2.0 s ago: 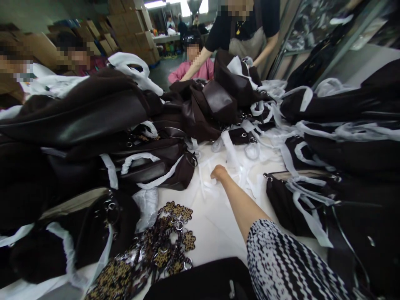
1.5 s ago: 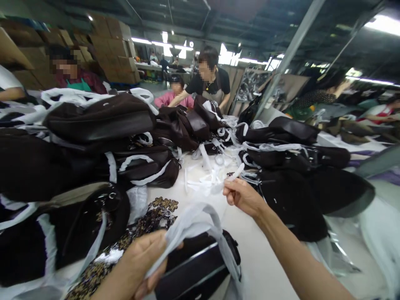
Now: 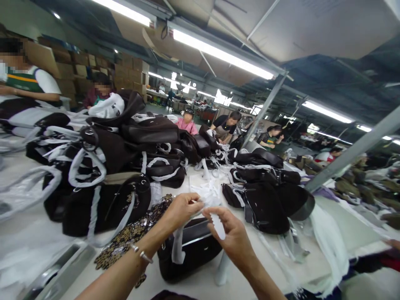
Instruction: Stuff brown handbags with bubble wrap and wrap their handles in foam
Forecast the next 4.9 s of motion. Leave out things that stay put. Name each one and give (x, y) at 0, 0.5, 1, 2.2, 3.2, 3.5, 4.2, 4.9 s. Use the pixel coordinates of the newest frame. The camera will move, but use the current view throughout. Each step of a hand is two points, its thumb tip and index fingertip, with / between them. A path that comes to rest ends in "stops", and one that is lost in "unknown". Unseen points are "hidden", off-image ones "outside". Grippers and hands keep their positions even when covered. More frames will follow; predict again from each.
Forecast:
dark brown handbag with foam-wrapped handles: (191, 249) (199, 247) (200, 245) (203, 240) (200, 235) (202, 232) (199, 236) (199, 238)
white serrated plastic tie: (216, 222) (214, 188) (211, 192) (213, 179) (199, 187) (201, 187) (198, 181) (205, 181)
left hand: (203, 204)/(200, 210) (206, 185)/(207, 189) (210, 187)/(211, 190) (217, 193)/(213, 187) (215, 204)/(219, 193) (212, 201)/(218, 195) (212, 195)/(214, 179) (171, 240)/(171, 220)
right hand: (209, 223)/(208, 213) (220, 191)/(217, 196) (215, 186)/(212, 194) (220, 162)/(219, 166) (203, 183)/(200, 178) (203, 184)/(201, 179) (214, 183)/(214, 182) (220, 264)/(220, 267)

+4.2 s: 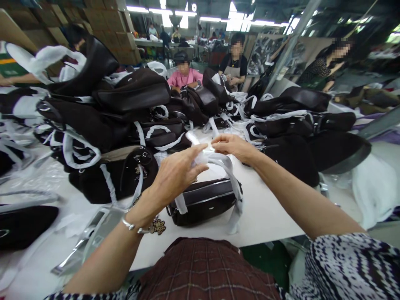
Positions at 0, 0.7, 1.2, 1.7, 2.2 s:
dark brown handbag with foam-wrapped handles: (205, 201) (208, 200) (212, 196) (220, 187) (222, 186)
white serrated plastic tie: (199, 147) (208, 145) stops
left hand: (206, 168)/(207, 145) (171, 210)/(170, 191) (189, 202)/(182, 193) (191, 202)/(187, 186) (183, 233)/(184, 232)
right hand: (213, 148)/(214, 147) (230, 221)/(230, 220) (234, 220)/(234, 220) (239, 225)/(242, 225) (197, 240)/(198, 239)

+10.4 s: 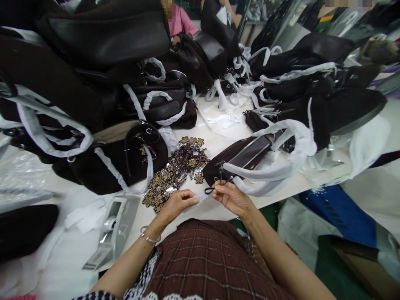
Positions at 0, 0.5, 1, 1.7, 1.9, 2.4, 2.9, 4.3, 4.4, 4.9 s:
small white foam sheet: (199, 198) (205, 193) (209, 191) (210, 184) (212, 186) (214, 183) (217, 179) stops
left hand: (199, 200)/(197, 203) (205, 194)/(205, 197) (210, 196)/(209, 185) (213, 188)/(211, 179) (214, 191)/(211, 182) (216, 187)/(211, 179) (220, 175)/(219, 175) (219, 174)/(220, 176) (217, 173)/(216, 174) (216, 174)/(214, 179)
right hand: (216, 187)/(217, 185) (215, 188)/(215, 186) (216, 187)/(216, 184) (224, 194)/(221, 190) (228, 191)/(223, 189) (222, 184)/(219, 186) (225, 188)/(218, 186) (222, 178)/(219, 178) stops

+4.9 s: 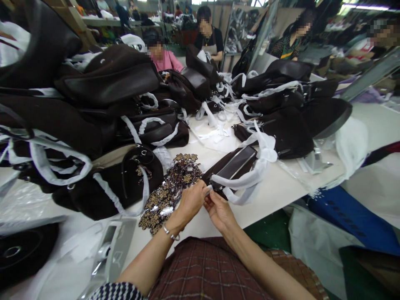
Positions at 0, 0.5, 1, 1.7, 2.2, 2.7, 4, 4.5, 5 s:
grey tape dispenser: (317, 161) (317, 161) (317, 161) (317, 161) (317, 161) (317, 161) (317, 161) (330, 162) (345, 163)
left hand: (206, 187)/(205, 192) (206, 191)/(204, 194) (208, 191)/(205, 193) (208, 199)/(211, 194) (204, 204)/(209, 198) (202, 200)/(200, 197) unknown
right hand: (210, 191)/(210, 191) (210, 189)/(210, 189) (210, 190)/(210, 191) (209, 192)/(212, 194) (206, 189)/(211, 191) (207, 190)/(210, 191) (349, 156)/(349, 160) unknown

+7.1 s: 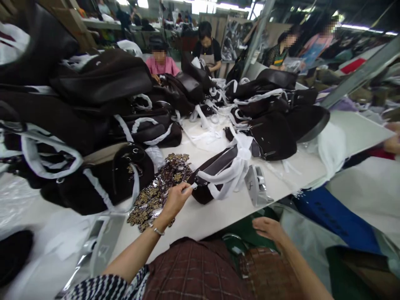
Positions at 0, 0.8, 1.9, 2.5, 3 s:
small white foam sheet: (193, 187) (190, 189) (192, 191) (189, 196) (188, 199)

